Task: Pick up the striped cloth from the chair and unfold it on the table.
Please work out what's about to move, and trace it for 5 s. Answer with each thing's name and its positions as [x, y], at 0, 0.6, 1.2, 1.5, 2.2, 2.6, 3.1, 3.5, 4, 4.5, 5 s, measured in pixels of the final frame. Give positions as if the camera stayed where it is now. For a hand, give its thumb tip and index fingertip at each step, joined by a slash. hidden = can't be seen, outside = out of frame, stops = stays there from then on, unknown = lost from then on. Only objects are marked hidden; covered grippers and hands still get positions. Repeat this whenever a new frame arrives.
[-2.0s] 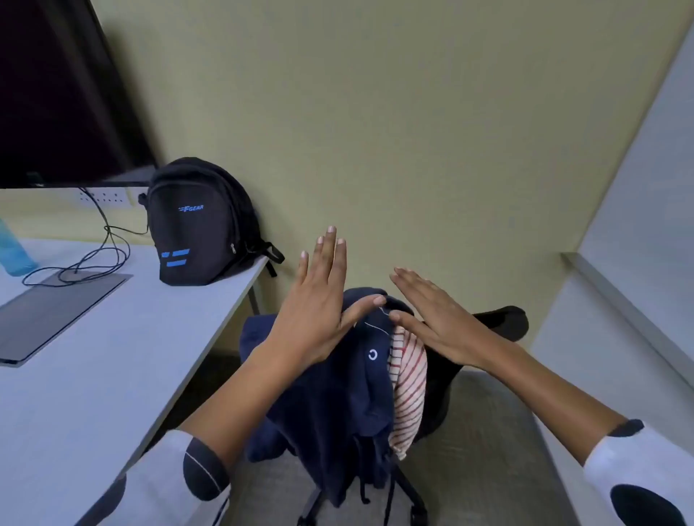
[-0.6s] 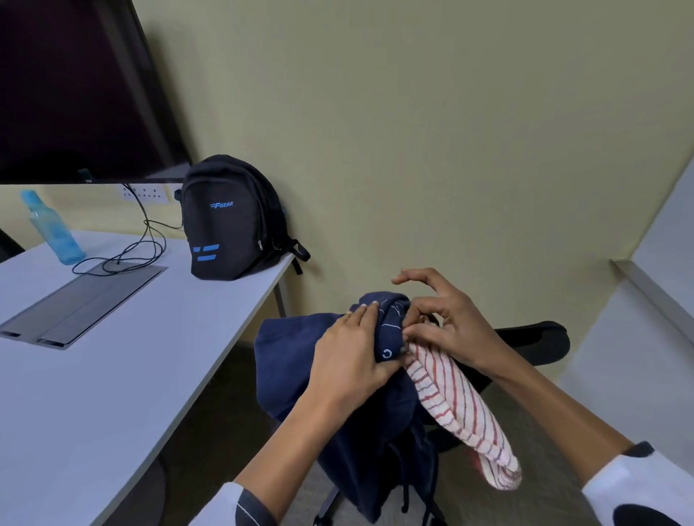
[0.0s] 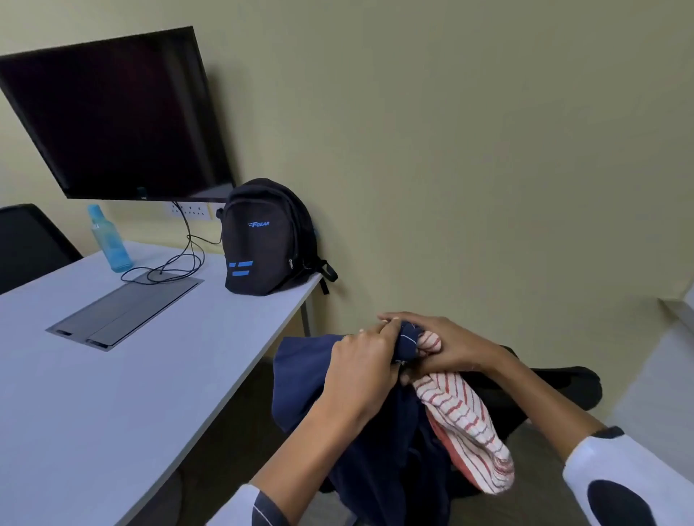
red and cream striped cloth: [461, 418] [382, 320] [228, 302] [151, 282] [53, 240] outside outside outside outside outside outside
dark blue hoodie: [363, 428] [308, 369] [169, 377] [114, 370] [43, 312] outside outside outside [25, 411] outside outside
left hand: [390, 357]/[398, 321] [353, 283]/[318, 205] [153, 293]/[105, 226] [47, 279]/outside outside outside outside outside outside outside outside
right hand: [403, 381]/[379, 320] [340, 256]/[325, 230] [186, 232]/[149, 224] [69, 212]/[46, 217] outside outside outside outside [15, 395]/outside outside outside

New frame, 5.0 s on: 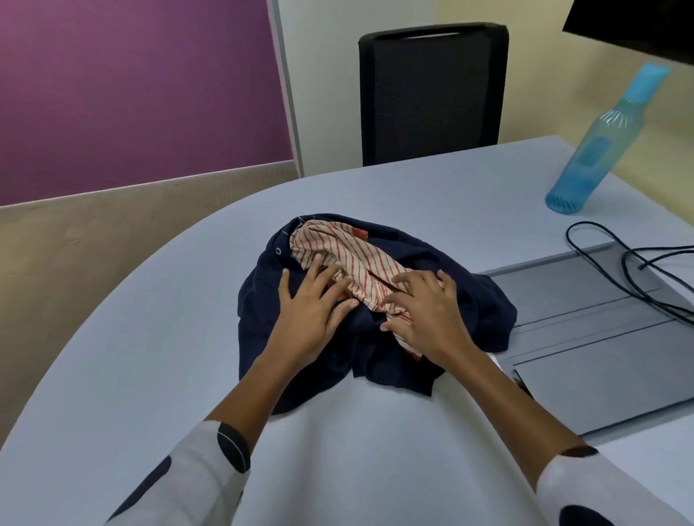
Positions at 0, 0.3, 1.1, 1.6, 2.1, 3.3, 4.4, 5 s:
red and cream striped cloth: [360, 269] [364, 265] [412, 290] [548, 314] outside [491, 388] outside outside
left hand: [352, 300]/[348, 274] [347, 304]/[362, 286] [384, 177]/[375, 172] [648, 104]/[590, 111] unknown
right hand: [385, 329]/[390, 307] [390, 312]/[388, 308] [492, 255]/[499, 228] unknown

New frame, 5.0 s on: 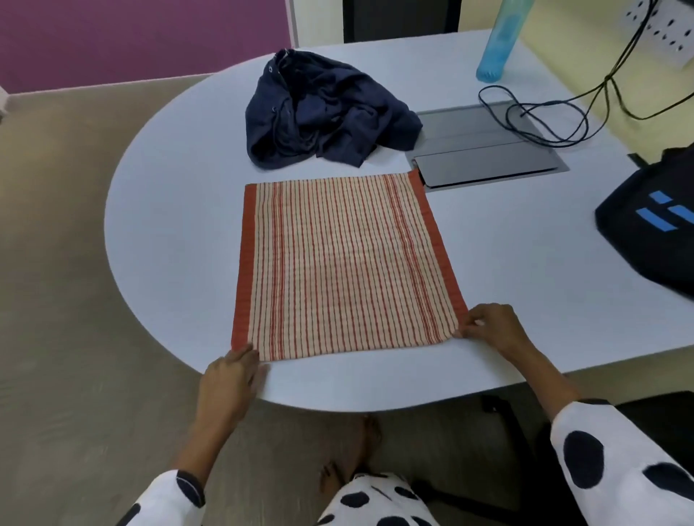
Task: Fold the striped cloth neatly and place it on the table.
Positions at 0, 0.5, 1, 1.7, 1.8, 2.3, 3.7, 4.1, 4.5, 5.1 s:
red and cream striped cloth: [342, 266] [342, 265] [342, 265] [342, 265] [342, 265] [342, 265] [342, 265] [349, 277] [347, 269] [347, 235]
left hand: [264, 365]/[258, 362] [302, 328]/[287, 299] [311, 325]/[286, 292] [318, 239]/[303, 217] [315, 234]/[299, 213] [309, 198]/[296, 186] [271, 332]/[256, 313] [257, 396]/[256, 368] [243, 353]/[254, 334] [243, 194]/[243, 193]
right hand: [455, 330]/[459, 325] [330, 321]/[341, 288] [390, 303]/[413, 275] [331, 247]/[334, 227] [337, 239]/[344, 216] [328, 204]/[333, 185] [428, 300]/[440, 280] [464, 353]/[458, 332] [473, 322]/[469, 314] [440, 170]/[449, 173]

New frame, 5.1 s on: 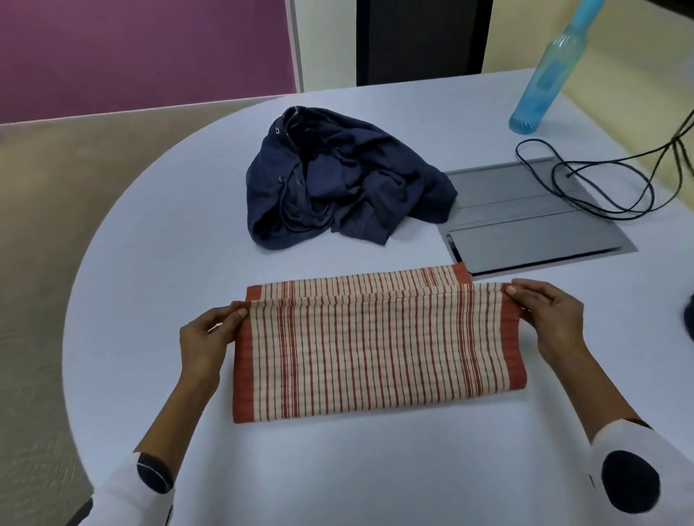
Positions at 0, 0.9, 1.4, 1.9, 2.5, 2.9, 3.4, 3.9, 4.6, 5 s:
red and cream striped cloth: [374, 347] [362, 336] [362, 336] [362, 336] [349, 338] [297, 340] [296, 344] [296, 346] [296, 346] [296, 356]
left hand: [242, 308]/[242, 304] [312, 312]/[290, 291] [325, 352]/[292, 318] [313, 351]/[289, 322] [242, 373]/[241, 359] [231, 382]/[234, 359] [225, 382]/[235, 362] [264, 396]/[250, 333] [270, 406]/[245, 331] [242, 383]/[233, 349]
right hand: [507, 288]/[510, 278] [379, 286]/[386, 260] [400, 319]/[422, 288] [477, 314]/[492, 300] [426, 313]/[433, 290] [274, 325]/[297, 286] [225, 354]/[236, 331] [254, 348]/[262, 316] [322, 350]/[353, 316] [360, 366]/[375, 346]

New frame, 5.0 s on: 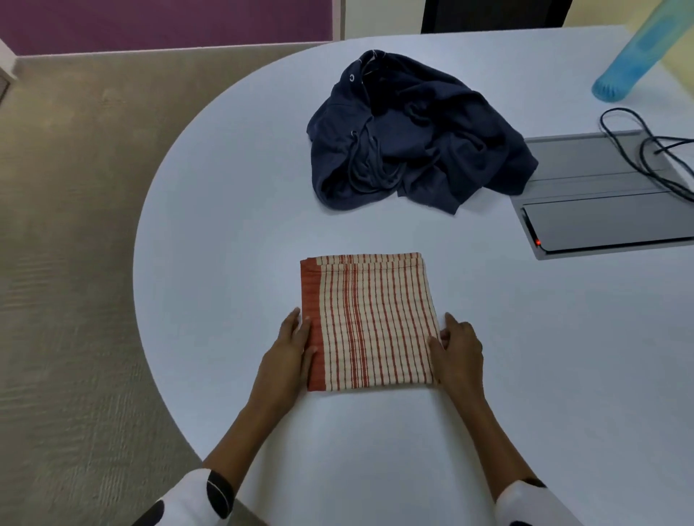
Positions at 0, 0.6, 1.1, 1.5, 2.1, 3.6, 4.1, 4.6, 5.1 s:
red and cream striped cloth: [369, 322] [334, 318] [328, 316] [328, 323] [364, 347] [428, 344] [462, 338] [594, 331] outside
left hand: [319, 344]/[307, 310] [303, 347]/[303, 326] [328, 347]/[316, 307] [340, 378]/[316, 310] [300, 358]/[307, 321] [383, 368]/[366, 348] [418, 334]/[407, 326] [560, 297]/[558, 290] outside
right hand: [433, 338]/[446, 319] [313, 342]/[327, 299] [333, 320]/[327, 296] [317, 294]/[331, 259] [391, 339]/[435, 327] [499, 348]/[512, 326] [529, 362]/[533, 349] [671, 381]/[679, 371] outside

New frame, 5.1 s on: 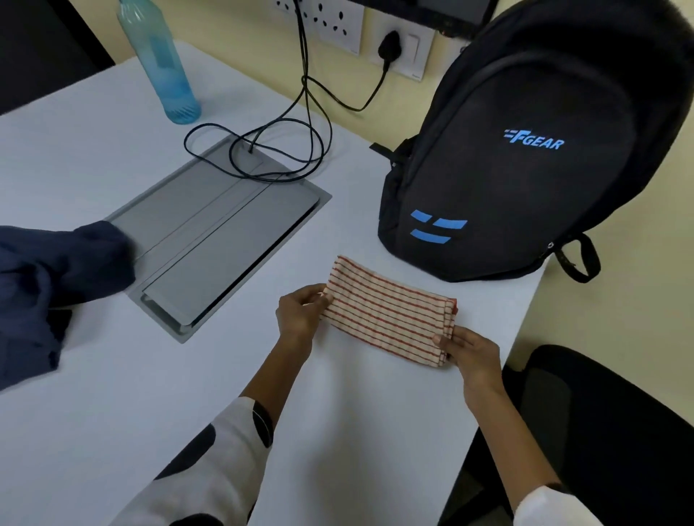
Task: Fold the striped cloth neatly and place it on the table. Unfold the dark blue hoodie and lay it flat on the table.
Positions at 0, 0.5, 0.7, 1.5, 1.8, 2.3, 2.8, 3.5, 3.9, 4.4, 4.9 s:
dark blue hoodie: [49, 287] [49, 287] [49, 287] [49, 287] [49, 287] [49, 287] [49, 287] outside outside outside hidden
left hand: [325, 297]/[326, 291] [343, 292]/[339, 274] [372, 313]/[371, 280] [354, 324]/[344, 289] [300, 346]/[290, 305] [55, 405]/[60, 353] outside outside outside outside outside
right hand: [432, 341]/[437, 327] [449, 344]/[467, 322] [417, 331]/[425, 303] [393, 327]/[407, 305] [341, 347]/[356, 319] [126, 366]/[167, 316] outside outside outside [205, 483]/[187, 502] outside

